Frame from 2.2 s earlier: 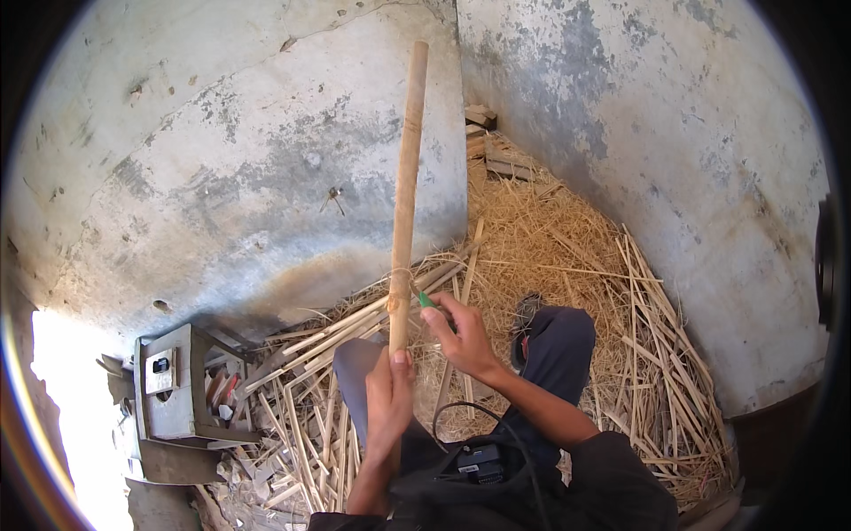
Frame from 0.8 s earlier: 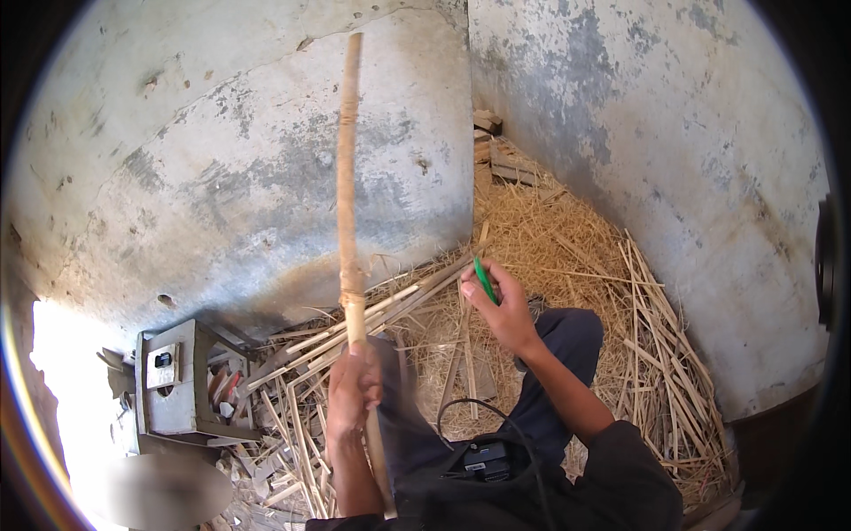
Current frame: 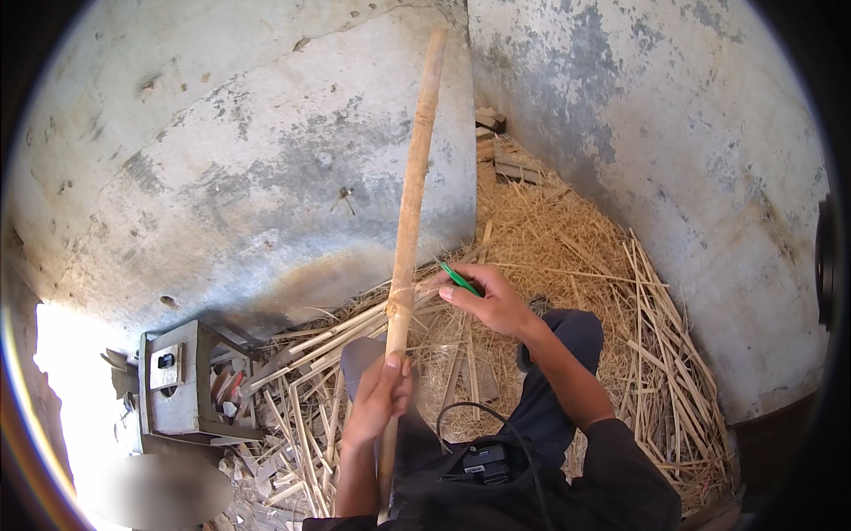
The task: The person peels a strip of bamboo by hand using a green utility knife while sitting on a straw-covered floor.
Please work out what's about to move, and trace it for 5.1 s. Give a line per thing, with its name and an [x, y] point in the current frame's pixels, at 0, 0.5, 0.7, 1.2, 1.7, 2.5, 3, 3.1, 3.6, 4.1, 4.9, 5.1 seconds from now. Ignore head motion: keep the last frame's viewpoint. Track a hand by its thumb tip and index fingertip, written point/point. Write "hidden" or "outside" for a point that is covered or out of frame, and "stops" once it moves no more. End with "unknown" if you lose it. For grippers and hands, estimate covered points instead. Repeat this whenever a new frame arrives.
long split bamboo strip: [406, 246] [436, 246] [323, 252] [359, 233] [429, 238] [445, 240] [458, 233] [459, 233] [464, 231] [458, 239] [474, 228] [476, 228]
green utility knife: [460, 280] [491, 292] [525, 293] [584, 212] [500, 308] [458, 338] [462, 346] [465, 343] [467, 337] [553, 245] [470, 337] [470, 336]
left hand: [391, 353]/[406, 374] [400, 349]/[410, 367] [338, 329]/[356, 335] [340, 348]/[359, 368] [390, 362]/[407, 393] [401, 360]/[421, 397] [417, 380]/[433, 389] [420, 379]/[431, 387] [423, 379]/[432, 385] [416, 378]/[427, 394] [423, 374]/[434, 406] [423, 373]/[434, 406]
right hand: [442, 290]/[430, 287] [465, 309]/[456, 305] [489, 310]/[475, 308] [579, 207]/[585, 182] [488, 322]/[488, 291] [448, 357]/[451, 321] [457, 362]/[461, 328] [458, 361]/[462, 326] [460, 352]/[469, 322] [548, 241]/[547, 232] [463, 354]/[466, 325] [465, 354]/[469, 325]

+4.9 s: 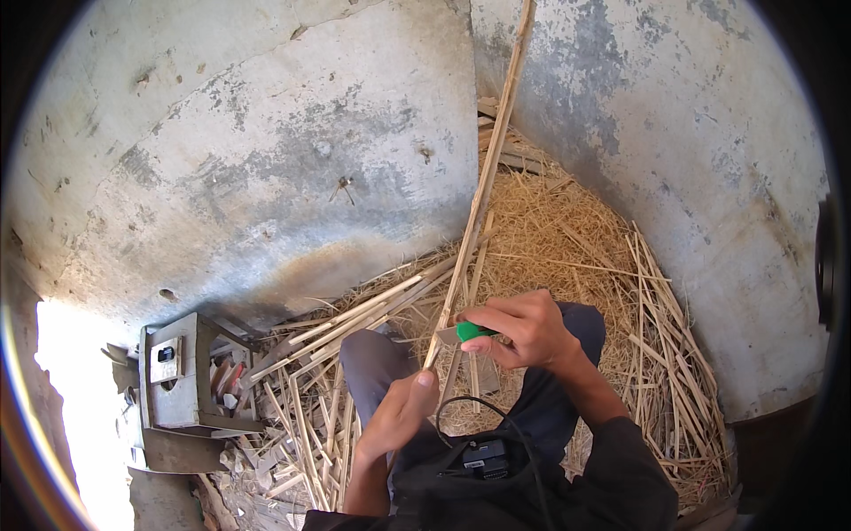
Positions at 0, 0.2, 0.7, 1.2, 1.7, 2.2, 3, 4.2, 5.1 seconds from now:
long split bamboo strip: [475, 219] [476, 219] [475, 219] [503, 242] [451, 227] [471, 225] [468, 235] [520, 240] [486, 236]
green utility knife: [469, 332] [470, 332] [471, 328] [558, 233] [465, 334] [467, 333] [487, 327] [578, 240] [471, 340]
left hand: [421, 369]/[433, 402] [421, 369]/[433, 401] [426, 369]/[435, 403] [429, 390]/[434, 419] [410, 361]/[414, 392] [431, 376]/[432, 383] [430, 376]/[422, 387] [440, 398]/[431, 404] [420, 380]/[421, 418]
right hand: [463, 350]/[465, 319] [465, 350]/[468, 320] [462, 343]/[471, 313] [535, 235]/[542, 228] [457, 352]/[460, 323] [457, 348]/[466, 321] [476, 333]/[479, 313] [551, 244]/[548, 253] [461, 355]/[472, 332]

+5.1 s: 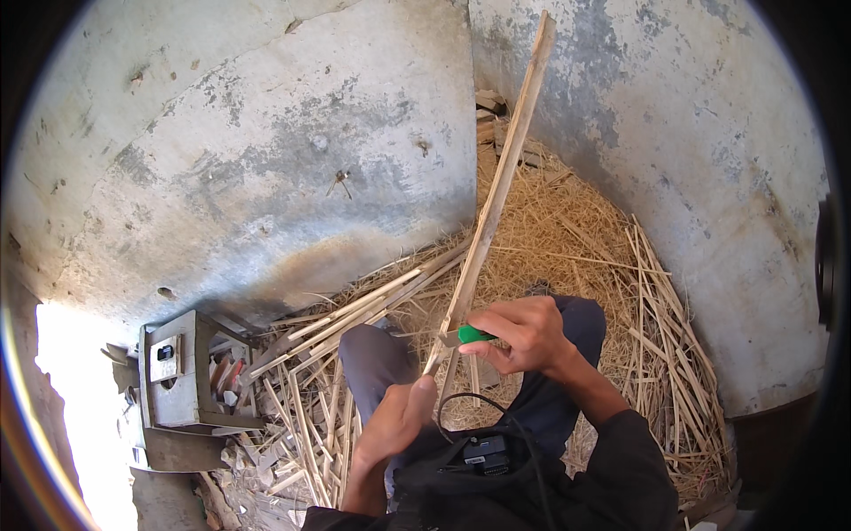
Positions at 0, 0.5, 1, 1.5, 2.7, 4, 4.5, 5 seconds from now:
long split bamboo strip: [485, 228] [488, 230] [448, 231] [486, 246] [493, 231] [483, 257] [481, 263] [464, 269]
green utility knife: [471, 335] [476, 325] [517, 284] [504, 286] [474, 328] [500, 279] [506, 262] [538, 237]
left hand: [420, 375]/[421, 414] [420, 374]/[421, 413] [398, 367]/[421, 403] [420, 360]/[445, 357] [424, 355]/[451, 360] [423, 373]/[430, 379] [414, 376]/[428, 386] [411, 383]/[420, 381]
right hand: [461, 350]/[472, 326] [475, 321]/[486, 303] [494, 289]/[494, 263] [464, 299]/[462, 295] [464, 342]/[479, 317] [488, 288]/[502, 275] [497, 267]/[509, 255] [533, 239]/[526, 239]

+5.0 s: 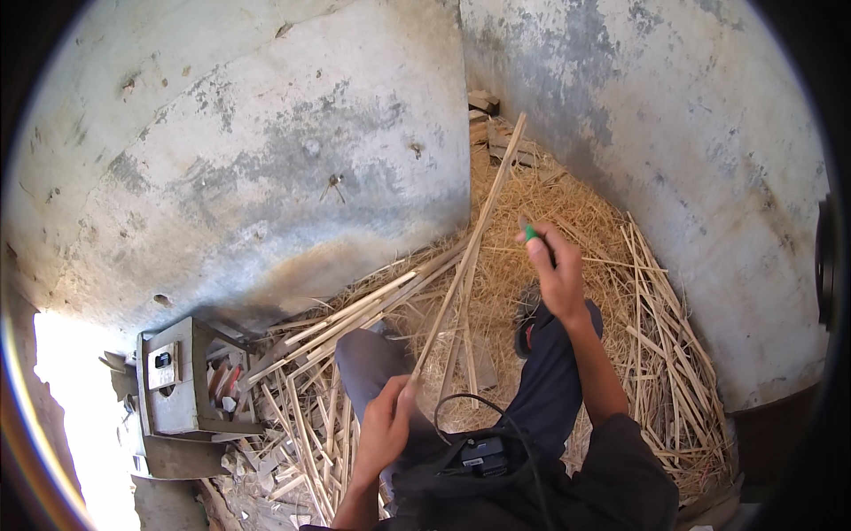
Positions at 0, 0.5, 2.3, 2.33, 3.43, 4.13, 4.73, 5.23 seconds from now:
long split bamboo strip: [460, 272] [480, 247] [506, 253] [519, 260] [498, 241] [496, 256] stops
green utility knife: [535, 239] [469, 345] [550, 261] [565, 244] [478, 334] [498, 315] [512, 288] [500, 307]
left hand: [409, 388]/[418, 385] [439, 375]/[426, 354] [440, 391]/[433, 369] [443, 395]/[436, 373] [440, 381]/[433, 355] [436, 392]/[428, 367] stops
right hand: [529, 241]/[522, 241] [460, 360]/[469, 337] [527, 260]/[536, 261] [536, 251]/[543, 253] [461, 349]/[475, 324] [479, 326]/[495, 304] [495, 297]/[508, 279] [483, 319]/[495, 298]

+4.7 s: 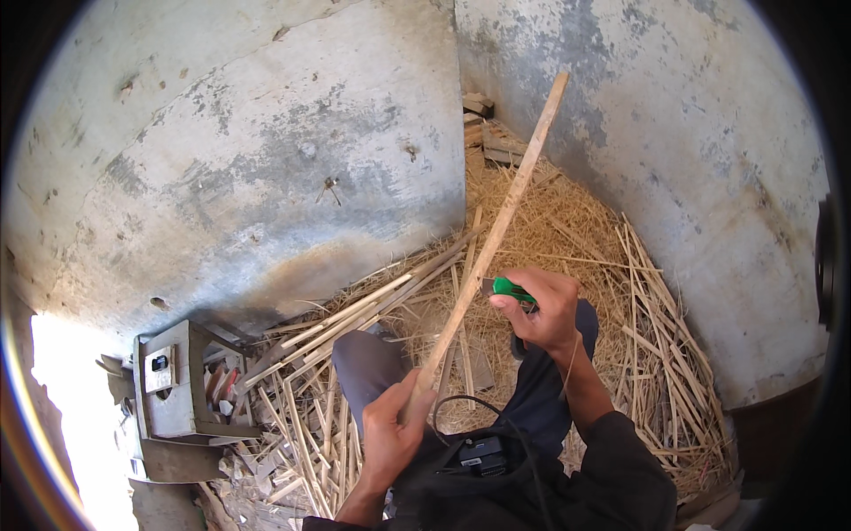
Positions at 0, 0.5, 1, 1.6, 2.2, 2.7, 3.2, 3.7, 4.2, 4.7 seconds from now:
long split bamboo strip: [484, 262] [487, 262] [488, 262] [497, 265] [498, 268] [497, 278] [459, 257] [484, 267] [468, 285] [451, 280]
green utility knife: [507, 288] [495, 307] [502, 302] [512, 295] [510, 301] [556, 257] [524, 288] [526, 282] [517, 292] [517, 295]
left hand: [428, 394]/[420, 373] [433, 393]/[420, 373] [436, 395]/[419, 376] [437, 401]/[425, 383] [437, 404]/[437, 388] [434, 409]/[429, 393] [413, 399]/[404, 382] [430, 395]/[412, 381] [443, 366]/[422, 329] [441, 346]/[432, 322]
right hand: [490, 297]/[502, 280] [477, 319]/[490, 298] [482, 313]/[495, 295] [490, 303]/[506, 289] [489, 307]/[508, 291] [536, 261]/[543, 257] [502, 294]/[507, 277] [480, 295]/[478, 289] [469, 306]/[470, 302] [472, 313]/[472, 307]

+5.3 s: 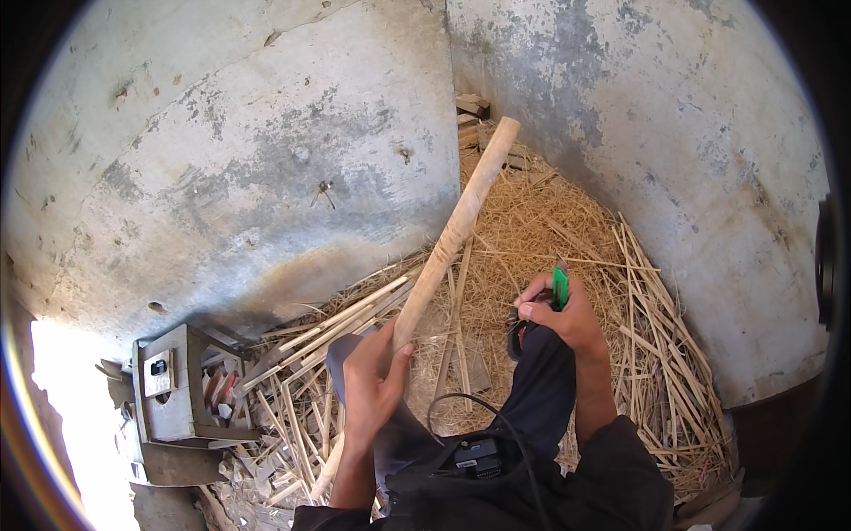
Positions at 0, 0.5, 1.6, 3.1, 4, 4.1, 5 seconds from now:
long split bamboo strip: [415, 305] [407, 321] [456, 291] [477, 324] [426, 298] [427, 298] [456, 308]
green utility knife: [560, 285] [604, 274] [501, 298] [567, 238] [500, 278] [511, 272] [525, 258]
left hand: [408, 347]/[394, 318] [396, 354]/[386, 325] [412, 394]/[411, 360] [422, 415]/[423, 392] [395, 390]/[413, 376] [393, 388]/[416, 377] [406, 388]/[434, 385]
right hand: [522, 309]/[521, 302] [573, 283]/[573, 279] [488, 314]/[493, 285] [541, 250]/[549, 234] [491, 291]/[497, 274] [492, 277]/[494, 256] [481, 273]/[474, 264]

